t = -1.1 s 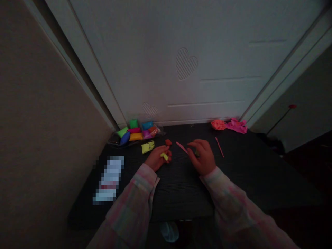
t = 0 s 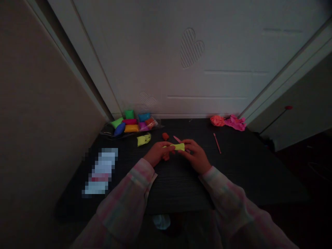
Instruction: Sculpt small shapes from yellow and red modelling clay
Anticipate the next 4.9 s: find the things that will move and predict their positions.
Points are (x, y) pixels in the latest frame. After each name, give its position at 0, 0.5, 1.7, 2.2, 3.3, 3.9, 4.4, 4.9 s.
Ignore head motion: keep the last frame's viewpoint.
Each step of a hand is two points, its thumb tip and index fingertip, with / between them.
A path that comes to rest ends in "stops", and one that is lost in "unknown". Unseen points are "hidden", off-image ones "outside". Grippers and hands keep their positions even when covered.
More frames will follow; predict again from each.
yellow clay lump: (166, 152) (165, 154) (165, 153) (165, 147) (170, 149) (168, 150) (169, 150) (175, 143)
left hand: (176, 147)/(175, 151) (175, 146)/(174, 151) (175, 146)/(174, 151) (177, 148)/(177, 146) (161, 133)/(176, 139) (162, 134)/(167, 146) (157, 132)/(162, 145) (175, 145)/(172, 141)
right hand: (179, 151)/(179, 150) (179, 152)/(178, 150) (180, 150)/(176, 150) (182, 147)/(184, 146) (173, 150)/(176, 149) (168, 152)/(171, 151) (170, 151)/(173, 150) (181, 143)/(180, 136)

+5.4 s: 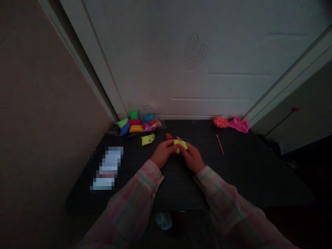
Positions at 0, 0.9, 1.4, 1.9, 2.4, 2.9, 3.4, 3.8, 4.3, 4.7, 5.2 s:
left hand: (181, 146)/(183, 143) (173, 139)/(173, 138) (178, 142)/(178, 140) (181, 147)/(179, 141) (180, 145)/(179, 142) (180, 146)/(178, 142) (178, 144)/(176, 140) (175, 144)/(178, 141) (180, 148)/(177, 141) (180, 145)/(175, 142) (173, 144)/(174, 140)
right hand: (179, 146)/(175, 142) (190, 138)/(188, 138) (183, 143)/(183, 141) (180, 144)/(178, 139) (180, 144)/(178, 139) (181, 143)/(178, 139) (184, 141)/(181, 139) (188, 140)/(187, 135) (177, 148)/(178, 138) (182, 144)/(179, 141) (183, 143)/(182, 142)

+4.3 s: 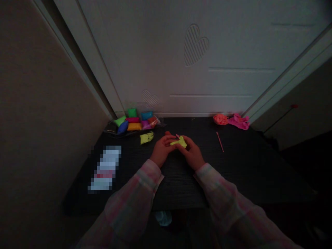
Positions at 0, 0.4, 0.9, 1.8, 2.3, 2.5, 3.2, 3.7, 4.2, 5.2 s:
yellow clay lump: (180, 142) (180, 141) (177, 142) (163, 153) (170, 152) hidden hidden hidden hidden (175, 159)
left hand: (180, 146)/(176, 139) (179, 144)/(175, 140) (172, 142)/(174, 138) (159, 130)/(163, 145) (172, 140)/(172, 136) (175, 144)/(177, 138) (158, 143)/(173, 138) (166, 149)/(168, 139) (164, 145)/(174, 138) (163, 142)/(178, 137)
right hand: (177, 146)/(178, 136) (181, 142)/(178, 139) (183, 142)/(182, 140) (169, 150)/(171, 145) (175, 144)/(172, 137) (171, 147)/(168, 136) (165, 143)/(163, 133) (148, 168)/(148, 149) (156, 149)/(155, 135) (170, 150)/(166, 137)

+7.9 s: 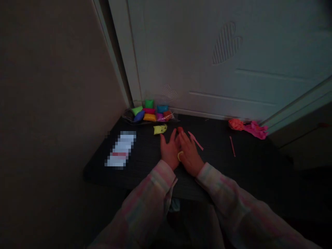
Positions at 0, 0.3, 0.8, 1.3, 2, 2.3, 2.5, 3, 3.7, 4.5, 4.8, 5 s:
yellow clay lump: (179, 156) hidden hidden hidden hidden hidden hidden (185, 165) (187, 164) (190, 164) (187, 161) (189, 154)
left hand: (164, 134)/(178, 128) (168, 134)/(181, 130) (189, 141)/(190, 132) (171, 132)/(173, 129) (170, 132)/(173, 130) (171, 133)/(173, 130) (171, 133)/(173, 130) (171, 134)/(174, 132) (171, 134)/(174, 132) (173, 136)/(175, 135) (181, 140)/(181, 142) (185, 144)/(185, 141)
right hand: (177, 151)/(176, 133) (176, 145)/(173, 131) (177, 156)/(171, 145) (172, 161)/(170, 144) (175, 149)/(173, 143) (174, 150)/(173, 142) (173, 151)/(172, 142) (173, 149)/(173, 141) (170, 156)/(171, 143) (180, 154)/(177, 148) (187, 160)/(184, 155) (187, 154)/(187, 148)

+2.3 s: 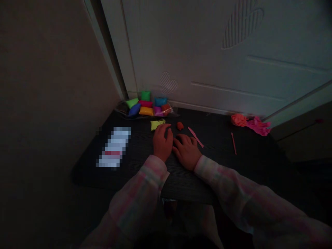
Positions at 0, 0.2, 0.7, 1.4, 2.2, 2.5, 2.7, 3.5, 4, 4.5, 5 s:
yellow clay lump: hidden hidden (184, 164) (186, 163) (189, 163) (187, 160) (189, 153) (185, 146) (186, 146) (186, 145) (184, 141)
left hand: (169, 130)/(172, 126) (169, 130)/(172, 127) (170, 131)/(173, 129) (169, 131)/(172, 128) (172, 133)/(174, 131) (180, 138)/(180, 140) (185, 142)/(184, 138) (190, 148)/(187, 145) (188, 146)/(185, 143) (188, 146)/(186, 142) (186, 141)/(186, 138)
right hand: (173, 148)/(171, 139) (172, 149)/(171, 139) (171, 147)/(171, 138) (168, 155)/(169, 141) (179, 153)/(175, 146) (186, 159)/(183, 153) (187, 153)/(187, 147) (188, 145)/(186, 142) (187, 146)/(185, 143) (188, 144)/(186, 143) (187, 140)/(186, 140)

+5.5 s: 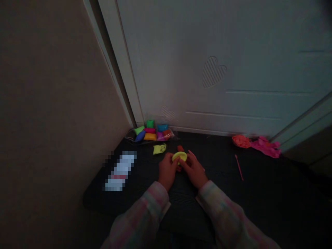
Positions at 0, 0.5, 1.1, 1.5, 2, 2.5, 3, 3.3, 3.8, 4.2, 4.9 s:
yellow clay lump: (179, 157) (179, 155) (181, 154) (181, 155) (182, 155) (182, 155) (182, 155) (182, 155) (184, 157) (183, 160) (184, 163)
left hand: (179, 158)/(177, 159) (178, 155)/(177, 154) (183, 158)/(181, 155) (180, 157)/(181, 154) (180, 157)/(181, 155) (181, 157)/(181, 155) (180, 157)/(181, 154) (179, 158)/(181, 154) (182, 159)/(183, 159) (182, 162)/(184, 160) (183, 166)/(182, 161)
right hand: (181, 159)/(181, 157) (182, 157)/(180, 155) (182, 156)/(181, 156) (183, 157)/(181, 158) (183, 157)/(181, 156) (184, 157)/(182, 154) (183, 157)/(182, 154) (184, 157)/(183, 153) (185, 158)/(185, 154) (186, 162)/(186, 155) (185, 166)/(184, 161)

